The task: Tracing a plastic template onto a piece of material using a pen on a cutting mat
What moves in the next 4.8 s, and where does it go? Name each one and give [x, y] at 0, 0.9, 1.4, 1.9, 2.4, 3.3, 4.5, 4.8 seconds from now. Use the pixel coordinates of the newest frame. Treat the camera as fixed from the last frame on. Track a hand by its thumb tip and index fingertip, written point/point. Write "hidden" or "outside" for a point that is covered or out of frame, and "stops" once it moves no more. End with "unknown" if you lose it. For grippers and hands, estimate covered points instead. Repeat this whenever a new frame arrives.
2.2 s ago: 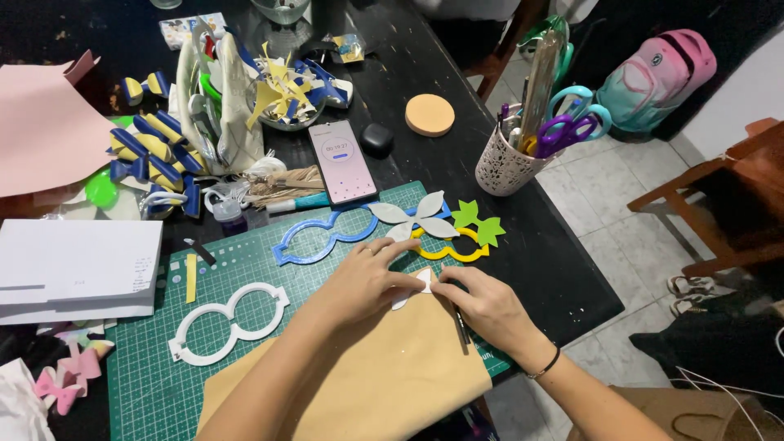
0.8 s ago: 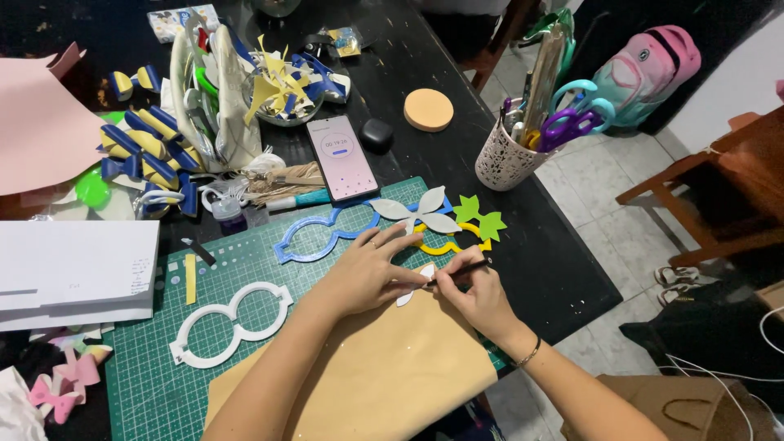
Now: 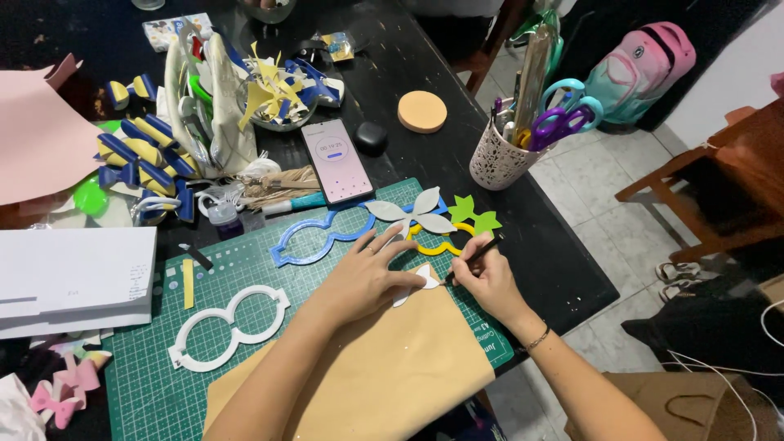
black pen: [475, 257] [432, 280] [435, 274] [445, 279] [456, 293] [456, 270] [397, 270] [401, 262]
small white bow template: [418, 283] [410, 287] [411, 285] [414, 286] [415, 286] [407, 289] [394, 293] [394, 293]
left hand: [405, 291]/[421, 284] [405, 297]/[420, 280] [406, 298]/[421, 281] [406, 301]/[421, 286] [405, 302]/[426, 287] [447, 325]/[420, 293] [455, 334]/[423, 298] [453, 334]/[423, 298]
right hand: [454, 262]/[467, 257] [406, 294]/[417, 288] [414, 285]/[424, 280] [426, 280]/[440, 277] [434, 278]/[431, 274] [425, 266]/[412, 266] [386, 284]/[393, 275] [391, 276]/[399, 266]

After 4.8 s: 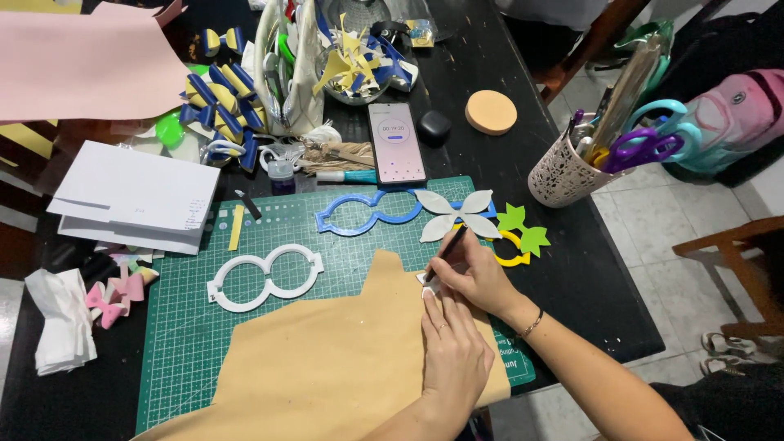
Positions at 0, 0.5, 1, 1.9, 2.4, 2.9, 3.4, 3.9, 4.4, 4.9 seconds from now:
black pen: [446, 252] [448, 253] [449, 253] [442, 251] [454, 174] [404, 127] [460, 191] [507, 275] [503, 278] [514, 299]
small white bow template: [429, 283] [429, 281] [430, 281] [431, 280] [443, 283] [441, 282] [454, 282] [455, 292] [453, 294] [459, 320]
left hand: [479, 338]/[457, 295] [481, 337]/[454, 294] [479, 329]/[453, 294] [482, 330]/[453, 293] [482, 330]/[452, 286] [477, 325]/[452, 286] [432, 299]/[438, 283] [447, 313]/[434, 289] [441, 356]/[428, 305] [438, 352]/[444, 328]
right hand: [432, 263]/[442, 255] [434, 265]/[445, 256] [434, 266]/[444, 256] [429, 262]/[437, 250] [433, 154]/[423, 151] [413, 125]/[382, 111] [453, 180]/[424, 157] [472, 304]/[475, 282] [479, 310]/[475, 283] [483, 333]/[480, 307]

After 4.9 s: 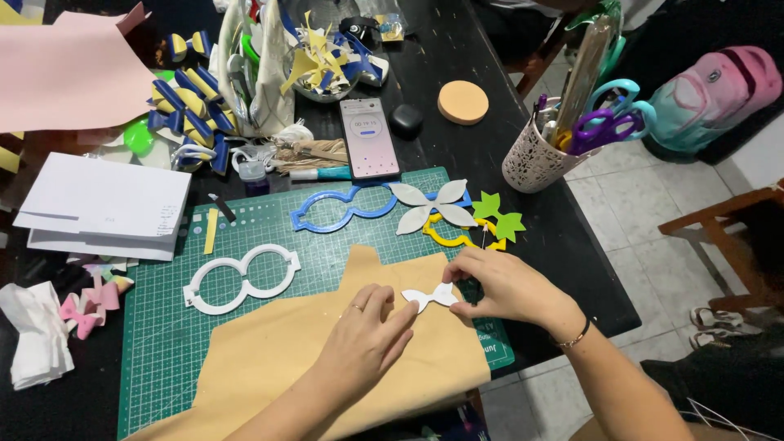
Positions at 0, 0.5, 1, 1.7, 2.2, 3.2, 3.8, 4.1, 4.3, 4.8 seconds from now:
black pen: [483, 274] [479, 285] [480, 287] [485, 286] [501, 257] [493, 288] [437, 179] [387, 126] [379, 125] [426, 131]
left hand: [409, 329]/[413, 305] [411, 328]/[411, 303] [413, 327]/[414, 303] [416, 327]/[416, 302] [414, 328]/[418, 302] [459, 333]/[445, 292] [455, 335]/[447, 294] stops
right hand: [455, 309]/[451, 284] [454, 311]/[450, 284] [454, 307]/[453, 283] [459, 306]/[457, 281] [464, 314]/[465, 274] [481, 293]/[452, 293] [425, 167]/[410, 161] [393, 121]/[365, 109] [388, 122]/[356, 107] [408, 105]/[395, 99]

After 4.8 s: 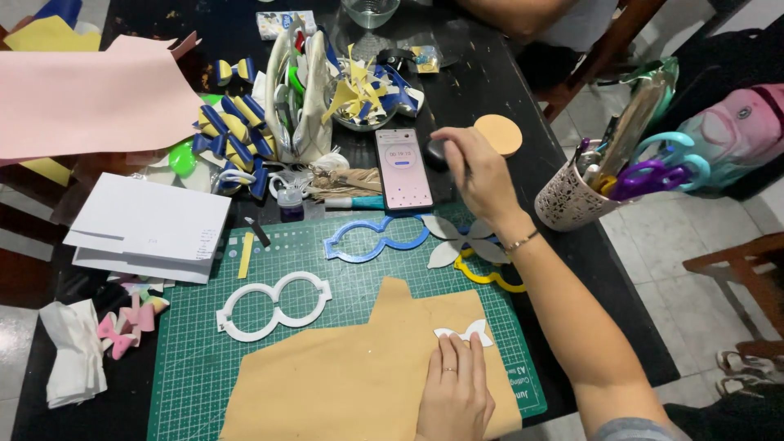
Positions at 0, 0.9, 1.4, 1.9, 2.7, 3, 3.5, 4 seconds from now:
black pen: [467, 172] [507, 317] [505, 324] [485, 321] [468, 318] [504, 311] [502, 315] [516, 307]
small white bow template: [464, 334] [461, 337] [459, 337] [449, 334] [442, 333] [457, 335] stops
right hand: [451, 146]/[437, 138] [484, 321]/[497, 318] [481, 328]/[492, 325] [462, 328]/[469, 323] [449, 324]/[458, 317] [480, 314]/[493, 315] [479, 321]/[490, 319] [490, 310]/[500, 312]

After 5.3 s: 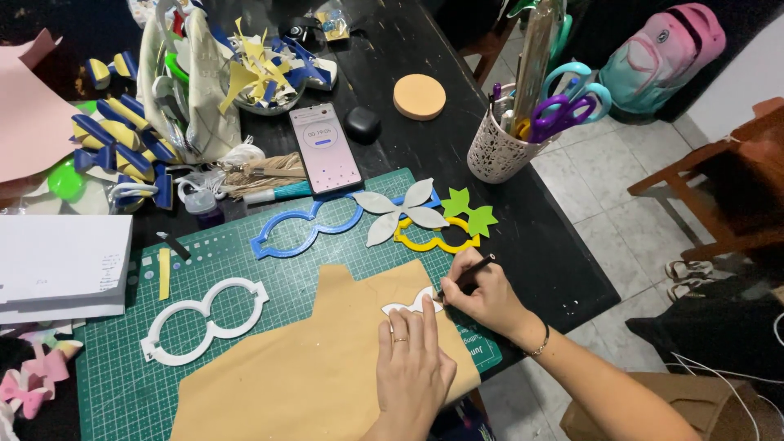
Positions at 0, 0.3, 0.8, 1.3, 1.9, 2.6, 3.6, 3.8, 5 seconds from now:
black pen: [467, 276] [468, 272] [481, 288] [478, 295] [492, 300] [424, 288] [425, 286] [422, 286] [453, 308]
small white bow template: [413, 305] [413, 305] [413, 304] [414, 304] [414, 305] [399, 309] [399, 309] [397, 309] [423, 294]
left hand: [435, 348]/[425, 297] [437, 347]/[427, 296] [436, 355]/[430, 301] [437, 355]/[434, 303] [440, 354]/[431, 302] [442, 342]/[422, 320] [441, 341]/[422, 320] [441, 340]/[423, 320] [427, 331]/[427, 323]
right hand: [442, 282]/[454, 283] [444, 274]/[455, 274] [456, 289]/[469, 288] [450, 297]/[460, 297] [460, 291]/[473, 297] [404, 300]/[417, 291] [403, 296]/[417, 289] [401, 297]/[414, 288] [442, 305]/[429, 296]

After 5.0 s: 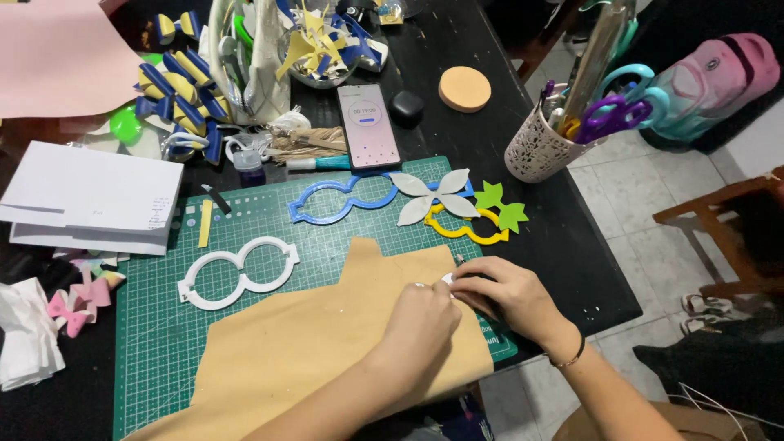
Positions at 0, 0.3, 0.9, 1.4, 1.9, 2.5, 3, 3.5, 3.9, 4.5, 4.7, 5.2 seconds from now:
black pen: [475, 298] [489, 315] [465, 302] [462, 298] [470, 281] [474, 289] [500, 281] [499, 278] [482, 283] [501, 300] [568, 312] [584, 288]
small white bow template: [445, 282] [439, 291] [435, 297] [435, 297] [433, 300] [434, 299] [441, 299] [439, 296] [432, 297] [451, 297] [513, 292] [535, 269]
left hand: [442, 320]/[442, 312] [428, 294]/[427, 296] [423, 309]/[437, 299] [424, 308]/[439, 297] [423, 310]/[441, 297] [423, 313]/[440, 299] [420, 311]/[447, 301] [414, 309]/[443, 299] [420, 312]/[423, 282] [391, 338]/[378, 324] [387, 334]/[383, 321] [386, 330]/[387, 319]
right hand: [464, 293]/[453, 283] [457, 293]/[457, 290] [435, 309]/[455, 302] [434, 305]/[450, 299] [449, 293]/[461, 284] [455, 292]/[467, 290] [474, 291]/[486, 285] [479, 283]/[490, 279] [444, 308]/[451, 276] [473, 299]/[482, 290] [536, 291]/[539, 283] [562, 265]/[560, 255]

